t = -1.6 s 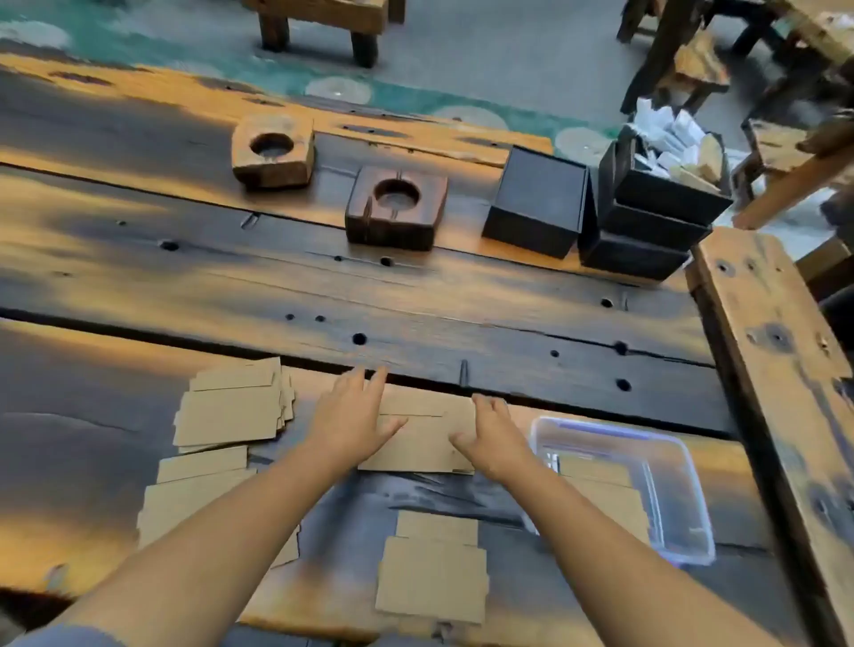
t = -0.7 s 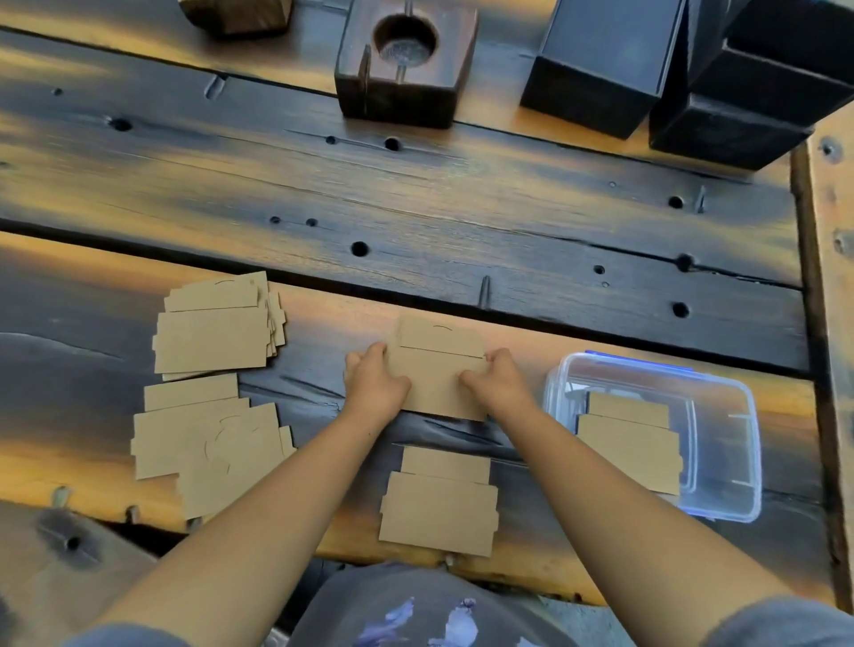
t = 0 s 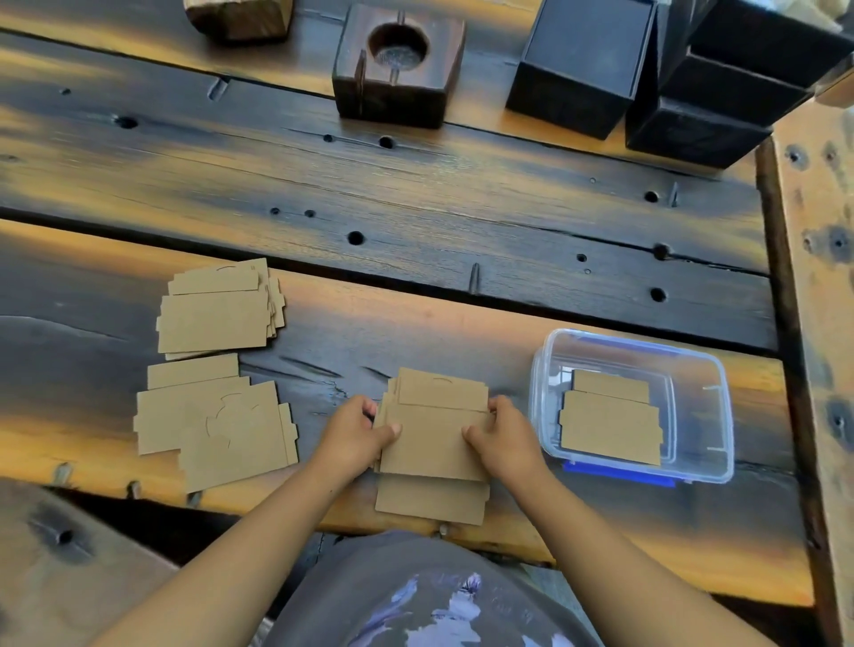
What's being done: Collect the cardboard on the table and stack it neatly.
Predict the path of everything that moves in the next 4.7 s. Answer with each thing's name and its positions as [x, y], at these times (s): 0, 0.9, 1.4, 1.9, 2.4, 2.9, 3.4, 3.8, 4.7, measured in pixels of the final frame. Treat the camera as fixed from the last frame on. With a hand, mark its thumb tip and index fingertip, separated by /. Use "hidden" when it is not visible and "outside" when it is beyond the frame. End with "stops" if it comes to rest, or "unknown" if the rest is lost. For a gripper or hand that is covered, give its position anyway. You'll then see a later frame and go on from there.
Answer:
stack of brown cardboard with straight flap: [435, 427] [441, 476] [441, 479] [345, 465] [234, 435] [238, 434] [223, 450] [200, 413] [223, 426]
left hand: [396, 428]/[377, 423] [396, 477]/[373, 458] [409, 492]/[391, 503] [306, 486]/[294, 484] [188, 452]/[179, 445] [195, 452]/[189, 445] [178, 468]/[167, 464] [152, 420]/[147, 407] [187, 435]/[170, 439]
right hand: [468, 424]/[480, 409] [479, 474]/[498, 465] [480, 477]/[479, 477] [383, 459]/[387, 452] [268, 430]/[289, 429] [255, 430]/[285, 415] [244, 447]/[268, 429] [223, 416]/[247, 400] [242, 419]/[277, 406]

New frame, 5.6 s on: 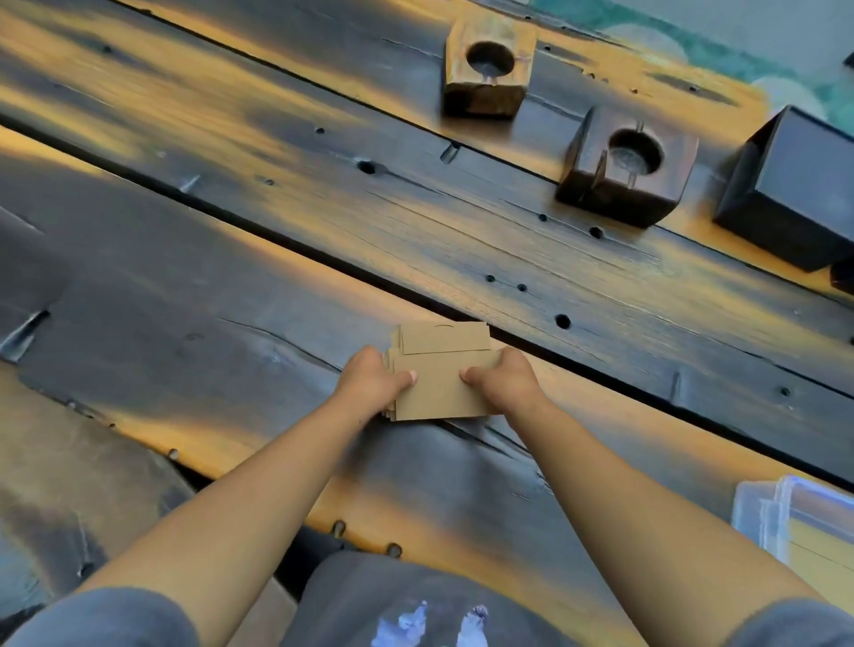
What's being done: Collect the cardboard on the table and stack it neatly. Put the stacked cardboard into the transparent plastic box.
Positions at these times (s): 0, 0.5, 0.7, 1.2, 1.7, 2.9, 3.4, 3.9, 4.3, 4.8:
stack of brown cardboard with straight flap: [442, 372] [448, 363] [450, 362] [446, 386] [492, 445] outside outside outside outside [850, 588]
left hand: [414, 372]/[391, 373] [422, 365]/[388, 358] [422, 361]/[380, 349] [429, 385]/[407, 382] [472, 435]/[444, 413] outside outside outside outside/[813, 543] [839, 590]/[781, 550]
right hand: [460, 367]/[485, 362] [464, 360]/[491, 352] [470, 353]/[499, 345] [458, 388]/[475, 388] [511, 452]/[519, 439] outside outside outside outside outside

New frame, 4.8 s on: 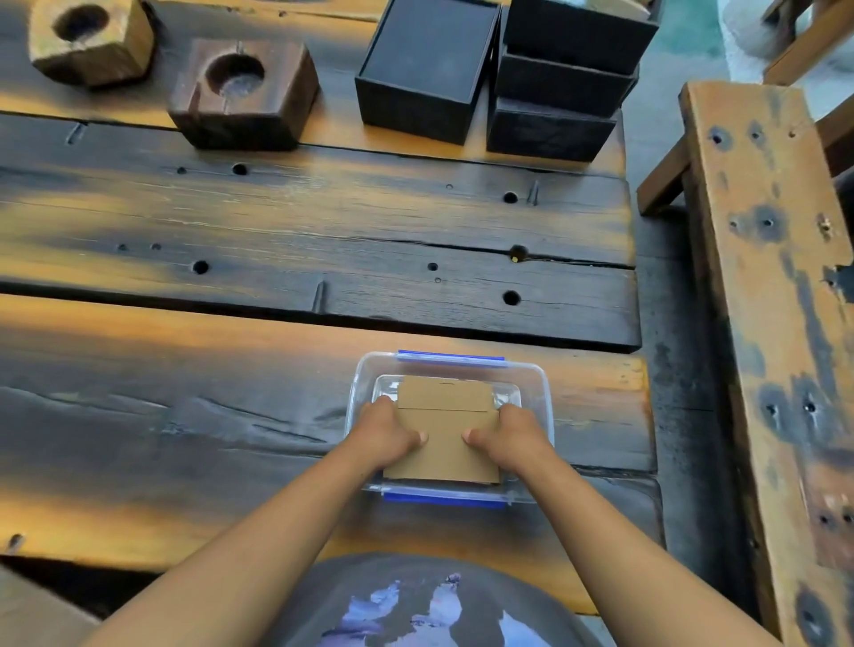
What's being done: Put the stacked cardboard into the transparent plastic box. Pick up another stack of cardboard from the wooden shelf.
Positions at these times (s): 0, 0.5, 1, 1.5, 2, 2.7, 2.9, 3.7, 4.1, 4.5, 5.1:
stack of brown cardboard with straight flap: [444, 430] [446, 432] [442, 466] stops
left hand: [429, 435]/[404, 416] [418, 441]/[393, 411] [401, 449]/[416, 434] outside outside unknown
right hand: [464, 428]/[488, 420] [464, 430]/[490, 424] [494, 497]/[502, 482] outside outside unknown

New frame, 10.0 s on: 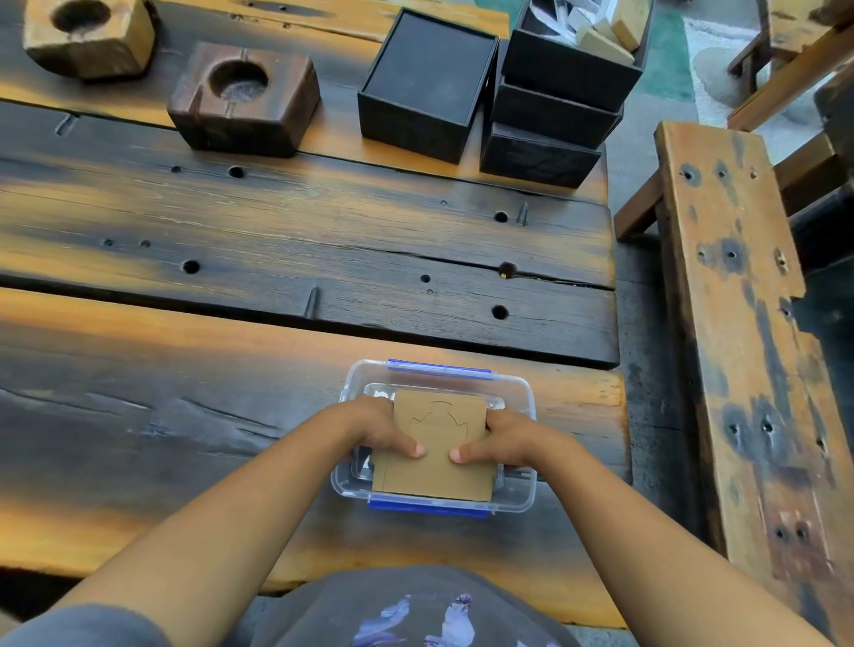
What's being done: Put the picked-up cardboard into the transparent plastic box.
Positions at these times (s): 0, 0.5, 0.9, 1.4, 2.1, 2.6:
left hand: [428, 455]/[409, 428] [416, 465]/[408, 437] [404, 466]/[401, 445] [413, 470]/[399, 451] [416, 462]/[391, 434] [418, 460]/[385, 424]
right hand: [449, 455]/[456, 424] [449, 467]/[469, 426] [449, 469]/[471, 425] [447, 459]/[481, 445] [450, 474]/[481, 440] [448, 468]/[499, 424]

